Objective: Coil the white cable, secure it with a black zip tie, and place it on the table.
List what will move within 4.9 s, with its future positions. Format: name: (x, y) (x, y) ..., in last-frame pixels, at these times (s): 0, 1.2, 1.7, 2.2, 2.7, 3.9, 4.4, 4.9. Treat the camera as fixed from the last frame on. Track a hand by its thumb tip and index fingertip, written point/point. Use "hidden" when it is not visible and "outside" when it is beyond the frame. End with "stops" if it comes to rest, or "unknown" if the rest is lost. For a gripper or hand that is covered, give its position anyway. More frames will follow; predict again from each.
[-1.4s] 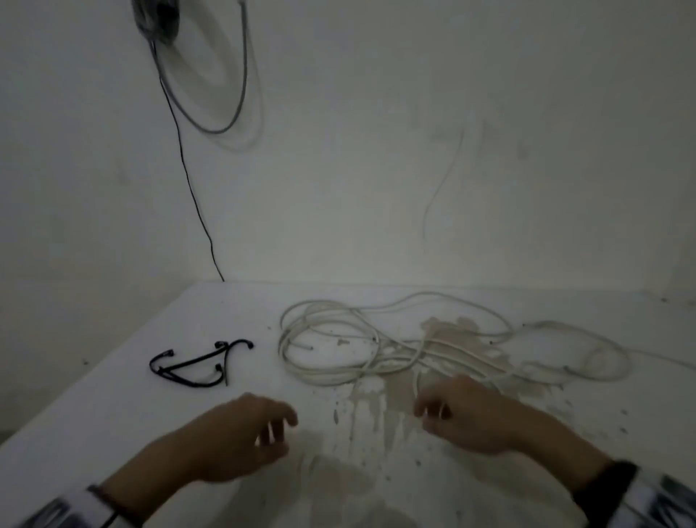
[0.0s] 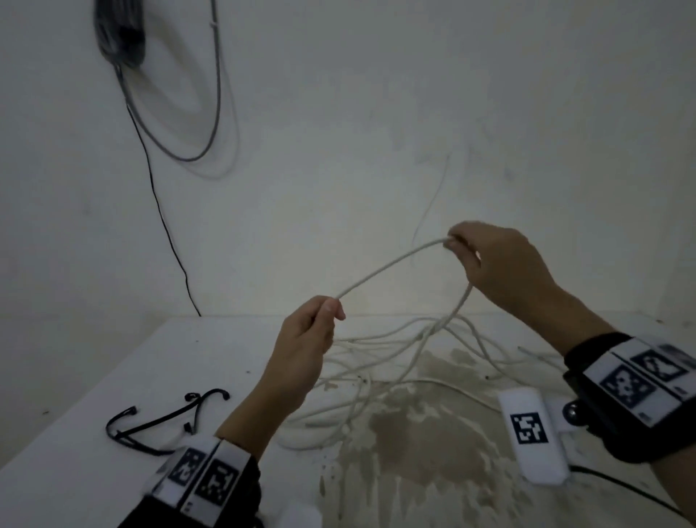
white cable: (419, 249) (308, 335) (341, 293) (339, 280) (350, 315) (374, 323) (373, 312) (318, 268)
left hand: (326, 300)/(342, 322) (308, 287)/(321, 275) (330, 323)/(316, 325) (337, 279)/(331, 321) (321, 278)/(314, 292) (315, 252)/(335, 302) (316, 236)/(356, 288) (247, 216)/(254, 251)
right hand: (448, 242)/(451, 250) (364, 326)/(339, 321) (351, 284)/(365, 287) (364, 269)/(351, 268) (369, 266)/(350, 295) (367, 271)/(367, 305) (374, 244)/(390, 278) (382, 324)/(379, 325)

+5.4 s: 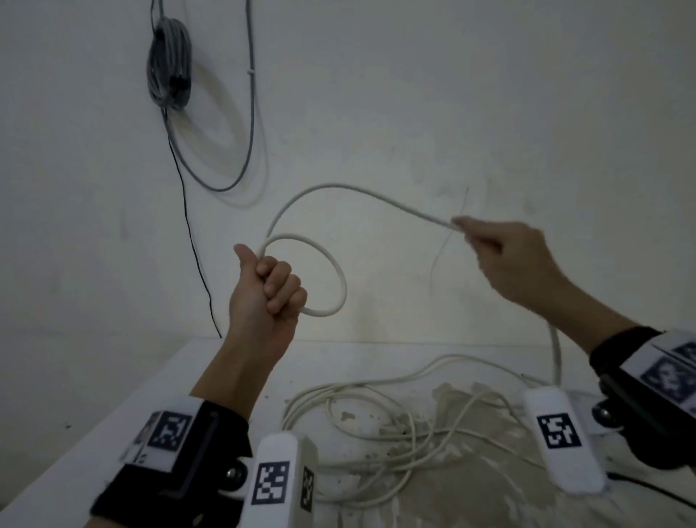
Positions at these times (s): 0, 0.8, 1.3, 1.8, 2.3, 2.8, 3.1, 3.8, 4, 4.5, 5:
white cable: (310, 261) (298, 301) (324, 318) (352, 378) (344, 372) (362, 345) (365, 352) (361, 337) (357, 339) (375, 342) (340, 295)
left hand: (237, 242)/(263, 273) (341, 297)/(347, 318) (372, 341)/(356, 344) (361, 333)/(358, 375) (329, 313)/(334, 340) (322, 287)/(342, 311) (333, 299)/(347, 317) (319, 296)/(332, 305) (316, 301)/(323, 308) (333, 283)/(333, 320) (287, 261)/(294, 279)
right hand: (469, 234)/(458, 222) (376, 352)/(376, 350) (407, 340)/(396, 331) (380, 345)/(368, 341) (357, 323)/(344, 341) (389, 293)/(371, 299) (384, 309)/(365, 301) (382, 351)/(365, 326) (383, 350)/(357, 323) (402, 290)/(375, 313) (394, 328)/(378, 311)

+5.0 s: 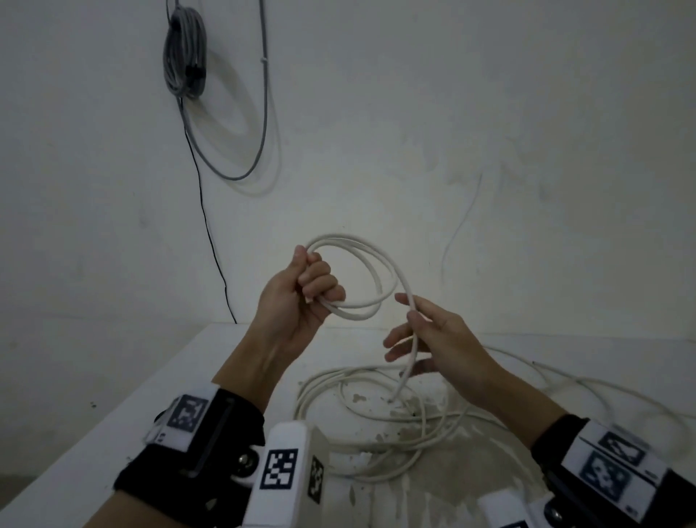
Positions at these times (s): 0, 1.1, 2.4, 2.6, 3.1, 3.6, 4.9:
white cable: (353, 278) (386, 285) (373, 327) (374, 324) (377, 316) (370, 365) (224, 424)
left hand: (302, 245)/(310, 261) (392, 291)/(397, 320) (343, 275)/(351, 289) unknown
right hand: (406, 310)/(390, 295) (384, 346)/(366, 342) (383, 336)/(376, 296) (363, 370)/(367, 345) (357, 341)/(373, 370) (386, 288)/(364, 320) (222, 368)/(220, 363)

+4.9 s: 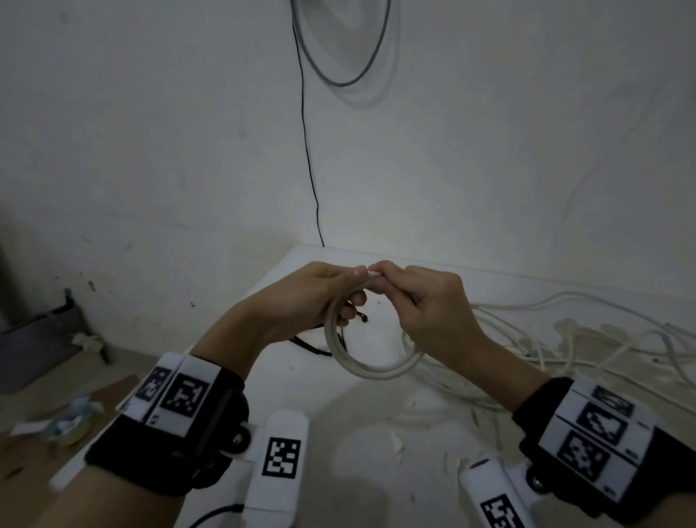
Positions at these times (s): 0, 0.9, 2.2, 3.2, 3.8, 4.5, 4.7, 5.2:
white cable: (375, 329) (301, 361) (458, 324) (471, 326) (473, 337) (483, 349) (487, 339) (493, 336)
black zip tie: (313, 348) (323, 350) (469, 281) (496, 244) (496, 273) (499, 261) (514, 263) (494, 277)
left hand: (367, 267)/(388, 292) (299, 317)/(314, 318) (456, 292)/(465, 275) (468, 293)/(474, 262) (477, 297)/(487, 269) (478, 287)/(493, 286) (477, 278)/(491, 274) (482, 268)/(502, 270)
right hand: (375, 275)/(368, 270) (342, 351)/(337, 361) (458, 302)/(509, 282) (481, 265)/(480, 274) (479, 297)/(492, 303) (490, 281)/(483, 281) (515, 263)/(510, 248) (500, 272)/(498, 292)

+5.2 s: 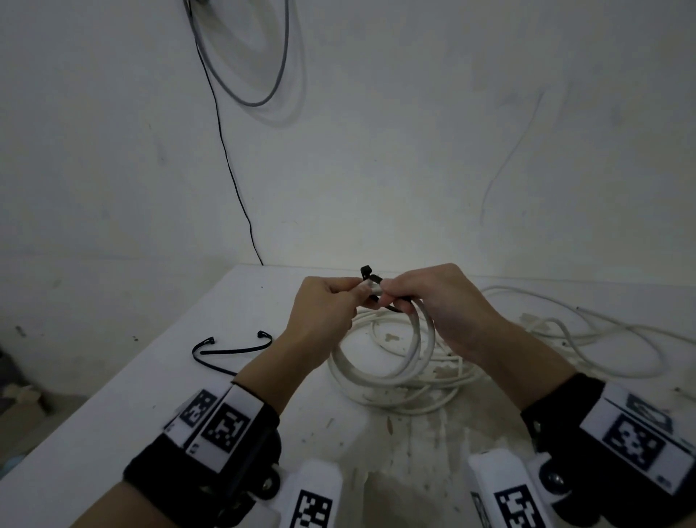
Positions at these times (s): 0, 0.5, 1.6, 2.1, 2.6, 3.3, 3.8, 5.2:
white cable: (382, 346) (377, 346) (371, 346) (389, 353) (407, 358) (403, 336) (400, 323) (404, 340)
black zip tie: (377, 288) (378, 289) (388, 291) (413, 309) (446, 296) (429, 311) (426, 306) (449, 319)
left hand: (371, 280)/(385, 280) (373, 280)/(386, 290) (372, 288)/(373, 302) (403, 302)/(398, 310) (431, 315)/(416, 327) (390, 297)/(415, 289) (388, 290)/(414, 283) (417, 284)/(427, 271)
right hand: (383, 282)/(381, 303) (383, 280)/(386, 301) (387, 286)/(382, 270) (412, 284)/(410, 283) (454, 254)/(458, 258) (432, 309)/(432, 325) (431, 310)/(411, 311) (434, 305)/(425, 316)

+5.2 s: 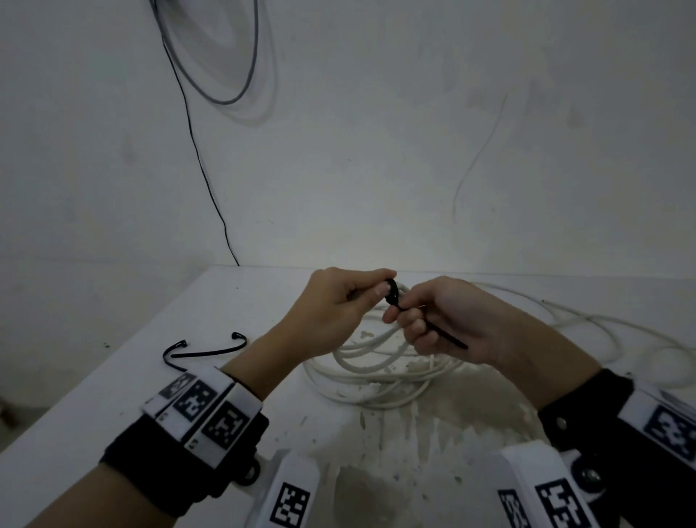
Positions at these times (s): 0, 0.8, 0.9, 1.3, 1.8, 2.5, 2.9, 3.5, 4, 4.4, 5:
white cable: (372, 335) (356, 333) (368, 321) (369, 312) (367, 307) (395, 289) (398, 293) hidden hidden hidden (598, 285)
black zip tie: (413, 314) hidden hidden hidden (308, 265) (343, 231) (375, 224) hidden hidden hidden (615, 263)
left hand: (383, 281)/(394, 268) (377, 280)/(374, 327) (371, 272)/(360, 318) (381, 262)/(363, 299) (351, 248)/(335, 288) (384, 294)/(394, 302) (352, 269)/(385, 277) unknown
right hand: (400, 301)/(390, 312) (377, 316)/(375, 340) (377, 313)/(384, 336) (382, 305)/(400, 330) (413, 241)/(395, 270) (446, 244)/(427, 278) (431, 295)/(424, 305) unknown

